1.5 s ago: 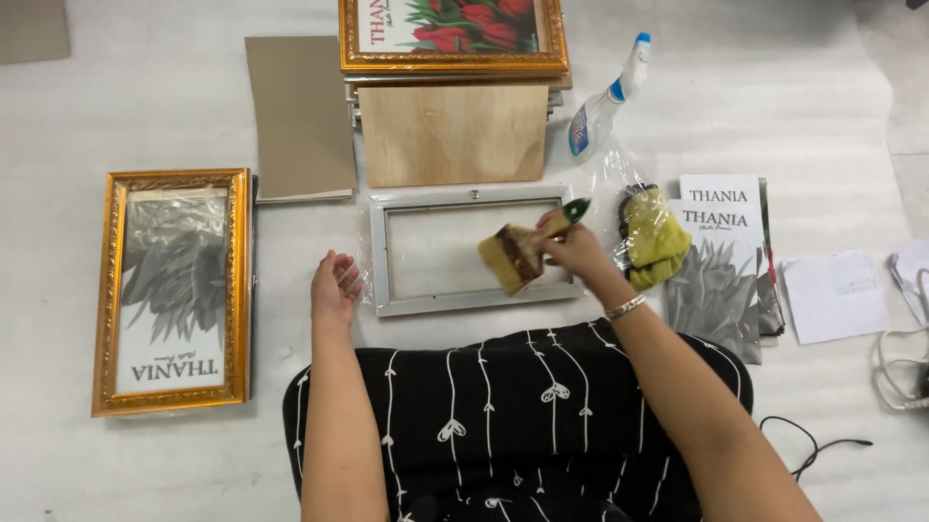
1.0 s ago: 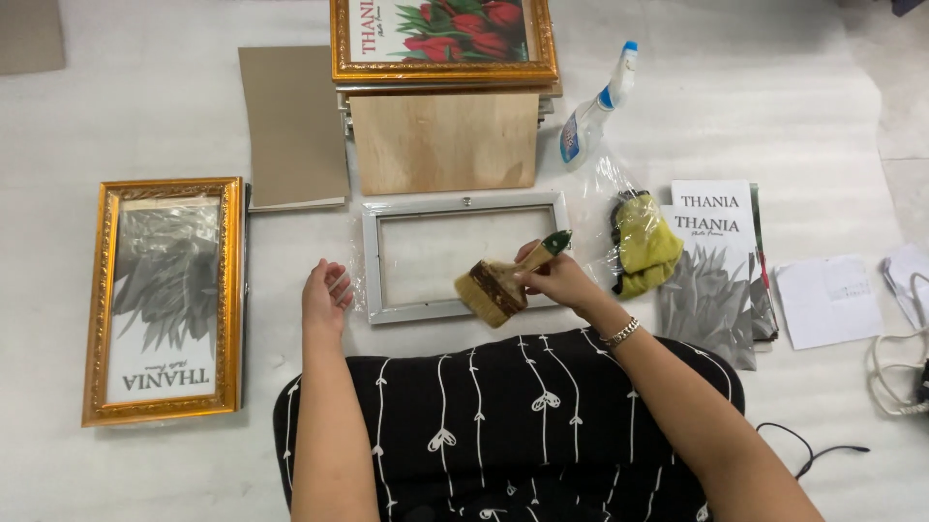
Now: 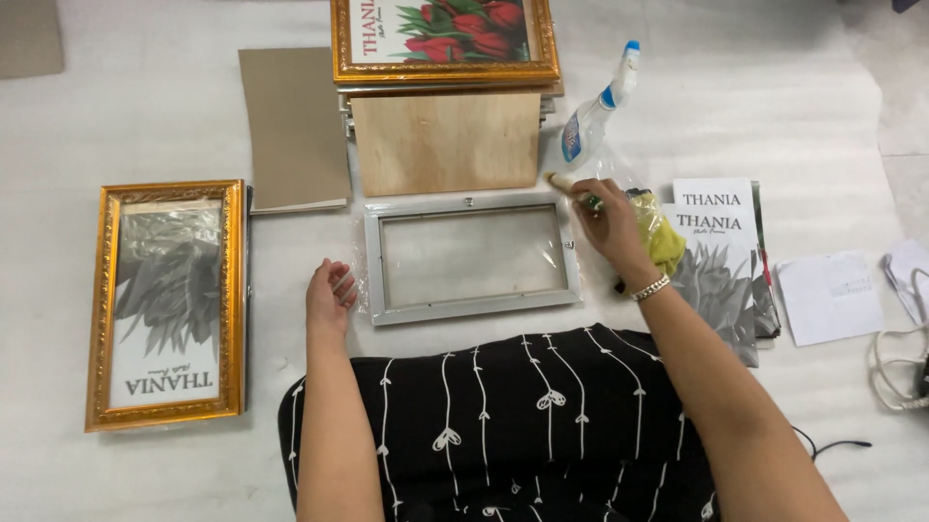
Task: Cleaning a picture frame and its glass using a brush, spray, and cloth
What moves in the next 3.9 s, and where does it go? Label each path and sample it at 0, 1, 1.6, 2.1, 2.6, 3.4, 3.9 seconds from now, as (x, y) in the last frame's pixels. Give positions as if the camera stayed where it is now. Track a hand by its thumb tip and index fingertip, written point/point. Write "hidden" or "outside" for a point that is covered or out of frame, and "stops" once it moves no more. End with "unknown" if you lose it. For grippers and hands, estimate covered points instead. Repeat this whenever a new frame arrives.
wide wooden paintbrush with green handle tip: (575, 191) (592, 205) stops
clear spray bottle with blue nozzle: (594, 115) (584, 118) (623, 174) (607, 260) (547, 287) (571, 129) (571, 129)
right hand: (575, 206)/(568, 190) (584, 101)/(614, 93) (664, 123)/(667, 112) (553, 263)/(578, 258) (492, 274)/(503, 261) (599, 157)/(622, 117) (664, 239)/(687, 223)

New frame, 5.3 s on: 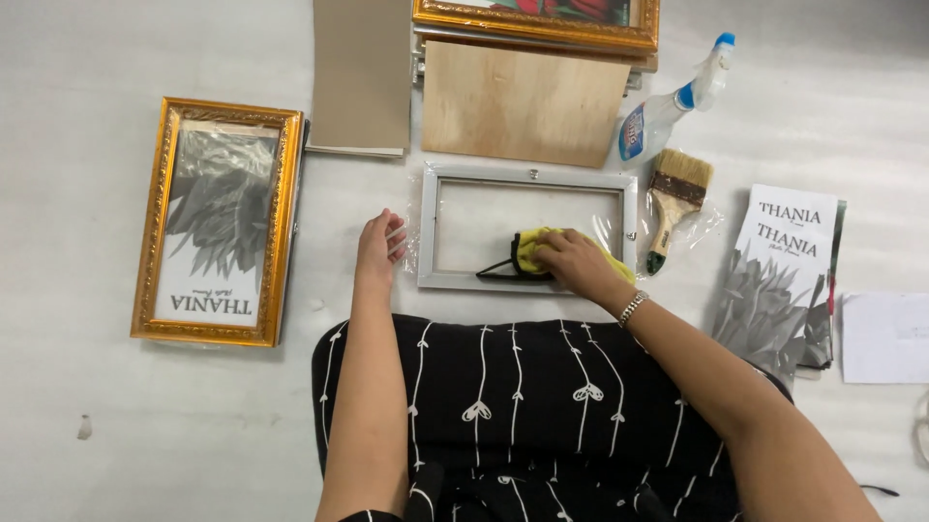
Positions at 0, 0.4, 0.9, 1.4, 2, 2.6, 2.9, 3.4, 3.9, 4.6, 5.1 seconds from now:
yellow cloth with black trim: (556, 254) (495, 237) (629, 243) (534, 244) (498, 238) (585, 223) (490, 218) (490, 243) (546, 220) (474, 223) (609, 244)
left hand: (386, 210)/(391, 218) (420, 242)/(403, 231) (429, 255)/(409, 225) stops
right hand: (540, 264)/(536, 258) (448, 253)/(462, 226) (592, 249)/(578, 246) (497, 250)/(491, 249) (468, 245)/(457, 241) (540, 245)/(547, 223) (453, 223)/(441, 201) (455, 254)/(446, 241) (512, 230)/(505, 208) (438, 233)/(433, 204) (588, 229)/(595, 209)

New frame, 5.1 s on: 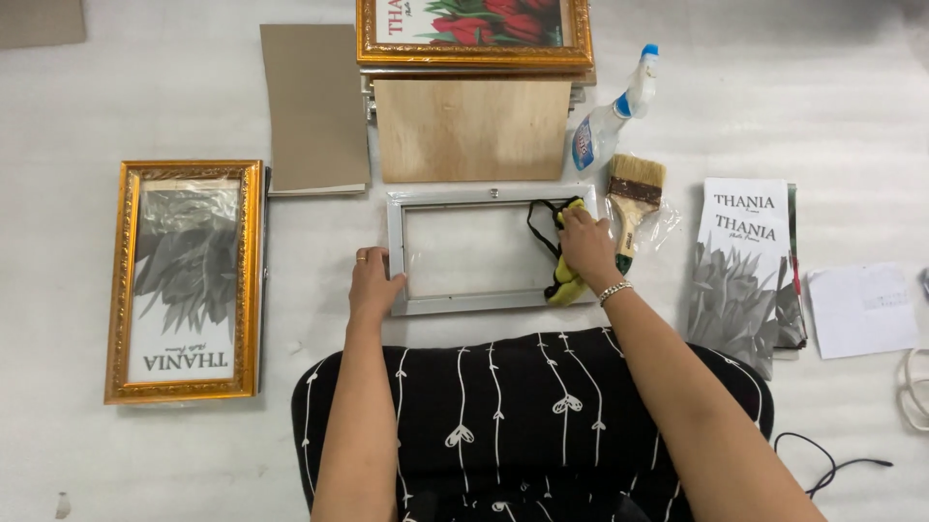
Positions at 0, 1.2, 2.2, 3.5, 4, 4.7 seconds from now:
yellow cloth with black trim: (572, 249) (505, 263) (491, 261) (585, 259) (487, 259) (567, 255)
right hand: (561, 234)/(566, 213) (483, 268)/(477, 254) (453, 275)/(449, 276) (554, 275)/(552, 275) (450, 281)/(448, 278) (547, 252)/(540, 256)

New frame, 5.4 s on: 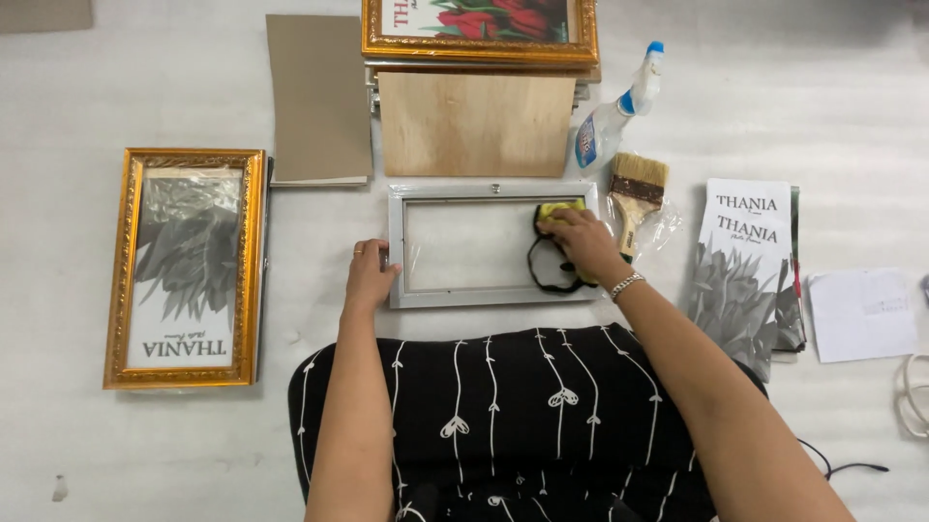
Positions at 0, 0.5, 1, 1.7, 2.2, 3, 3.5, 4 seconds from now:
yellow cloth with black trim: (563, 239) (448, 254) (572, 243) (438, 236) (568, 247) (487, 260) (496, 251) (543, 263)
right hand: (553, 234)/(542, 228) (412, 258)/(407, 251) (562, 241)/(555, 227) (433, 239)/(418, 213) (568, 233)/(569, 208) (472, 263)/(461, 257) (468, 260)/(471, 236) (534, 258)/(520, 262)

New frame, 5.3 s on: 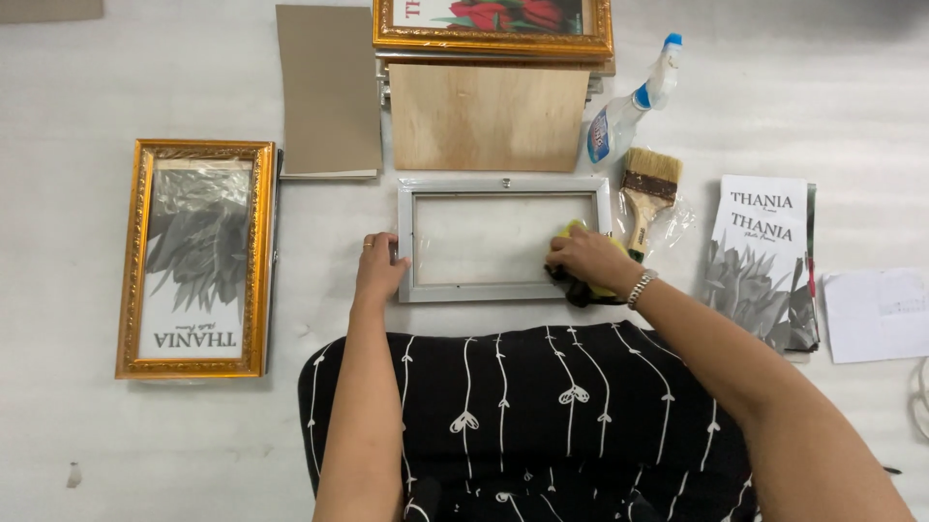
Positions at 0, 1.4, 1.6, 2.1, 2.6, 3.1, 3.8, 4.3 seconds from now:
yellow cloth with black trim: (585, 261) (562, 253) (493, 254) (571, 256) (509, 243) (547, 247) (446, 237) (524, 251)
right hand: (567, 257)/(560, 263) (522, 262)/(526, 267) (450, 265)/(454, 269) (549, 254)/(549, 262) (475, 241)/(474, 246) (529, 243)/(522, 229) (419, 227)/(414, 207) (508, 229)/(506, 206)

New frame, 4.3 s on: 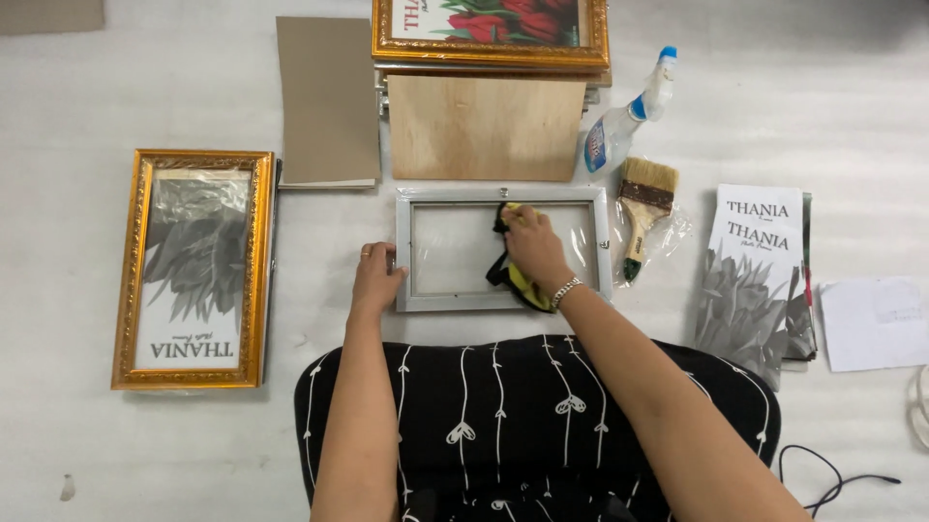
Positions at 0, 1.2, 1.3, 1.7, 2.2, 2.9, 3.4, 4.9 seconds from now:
yellow cloth with black trim: (523, 258) (460, 261) (506, 269) (563, 268) (461, 264) (565, 270) (456, 265) (557, 269)
right hand: (507, 236)/(505, 214) (444, 251)/(435, 243) (484, 253)/(476, 250) (557, 251)/(552, 247) (440, 285)/(426, 256) (555, 264)/(538, 253) (434, 267)/(424, 269) (529, 269)/(527, 277)

